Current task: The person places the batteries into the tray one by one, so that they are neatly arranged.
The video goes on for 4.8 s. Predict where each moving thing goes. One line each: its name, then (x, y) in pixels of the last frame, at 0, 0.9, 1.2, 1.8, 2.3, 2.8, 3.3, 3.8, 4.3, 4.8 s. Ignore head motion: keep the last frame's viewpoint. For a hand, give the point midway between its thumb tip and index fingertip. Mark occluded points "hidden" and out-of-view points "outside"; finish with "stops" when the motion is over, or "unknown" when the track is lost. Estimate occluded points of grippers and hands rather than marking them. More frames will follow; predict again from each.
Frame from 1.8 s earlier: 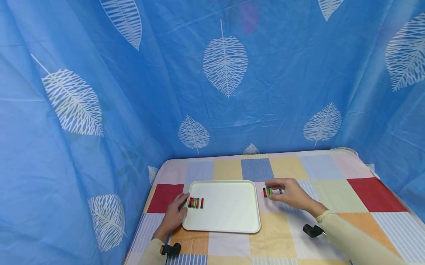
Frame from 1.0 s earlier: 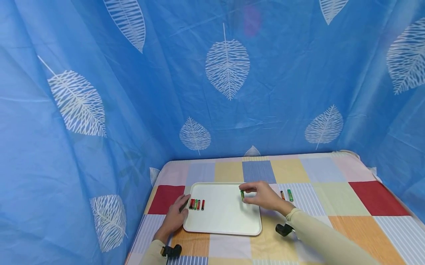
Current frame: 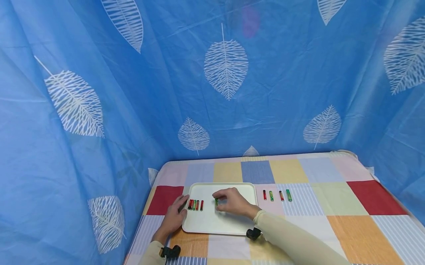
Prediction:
green battery: (216, 202) (205, 204) (203, 204) stops
right hand: (216, 203) (204, 205) (201, 206) (198, 205) (199, 205) (199, 205) (207, 204) (216, 206) (232, 204) (252, 199)

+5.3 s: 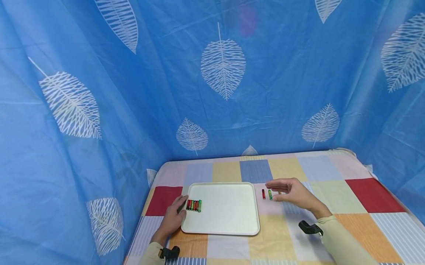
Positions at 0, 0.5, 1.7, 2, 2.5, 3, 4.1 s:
green battery: (287, 194) (287, 194) (287, 194) (288, 193) (287, 193) (289, 191) (262, 195)
right hand: (272, 191) (286, 187) (289, 191) (288, 192) (288, 191) (290, 191) (263, 195)

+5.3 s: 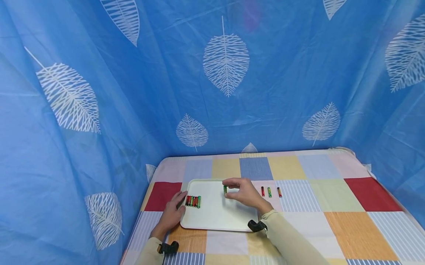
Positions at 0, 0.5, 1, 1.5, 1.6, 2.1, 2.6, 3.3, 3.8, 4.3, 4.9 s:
green battery: (225, 190) (214, 197) (205, 201) (203, 201) stops
right hand: (225, 191) (213, 198) (204, 202) (201, 202) (201, 202) (200, 203) (202, 200) (226, 190) (256, 182) (272, 184) (279, 190)

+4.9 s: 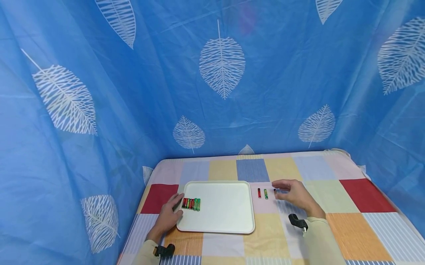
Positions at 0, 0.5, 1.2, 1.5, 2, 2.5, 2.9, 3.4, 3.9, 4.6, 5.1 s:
orange and black battery: (276, 194) (275, 193) (276, 194) (276, 194) (270, 189) (250, 183) (234, 184) (213, 193) (197, 198) (185, 201) (184, 201)
right hand: (275, 191) (277, 192) (275, 194) (275, 193) (271, 188) (251, 182) (233, 185) (212, 193) (196, 199) (184, 201) (182, 201)

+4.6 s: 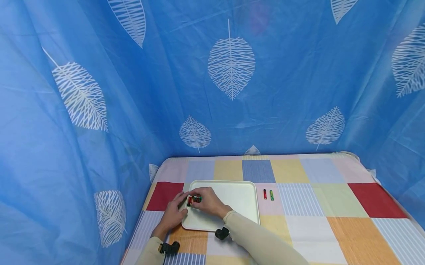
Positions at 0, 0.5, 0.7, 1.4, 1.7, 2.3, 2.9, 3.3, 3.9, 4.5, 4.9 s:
right hand: (190, 200) (188, 200) (187, 201) (194, 199) (205, 193) (232, 186) (257, 185) (268, 189) (274, 194) stops

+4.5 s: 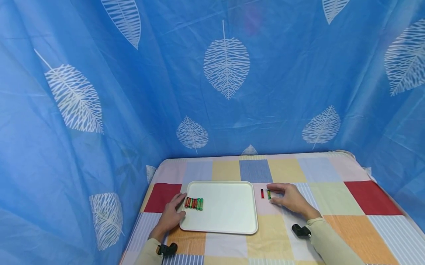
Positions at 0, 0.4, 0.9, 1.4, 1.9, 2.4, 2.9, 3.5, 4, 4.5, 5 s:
green and yellow battery: (269, 194) (269, 194) (269, 193) (266, 189) (250, 190) (233, 194) (214, 196) (199, 198) (192, 200) stops
right hand: (271, 194) (270, 194) (270, 193) (267, 191) (251, 191) (232, 195) (214, 197) (199, 198) (191, 200) stops

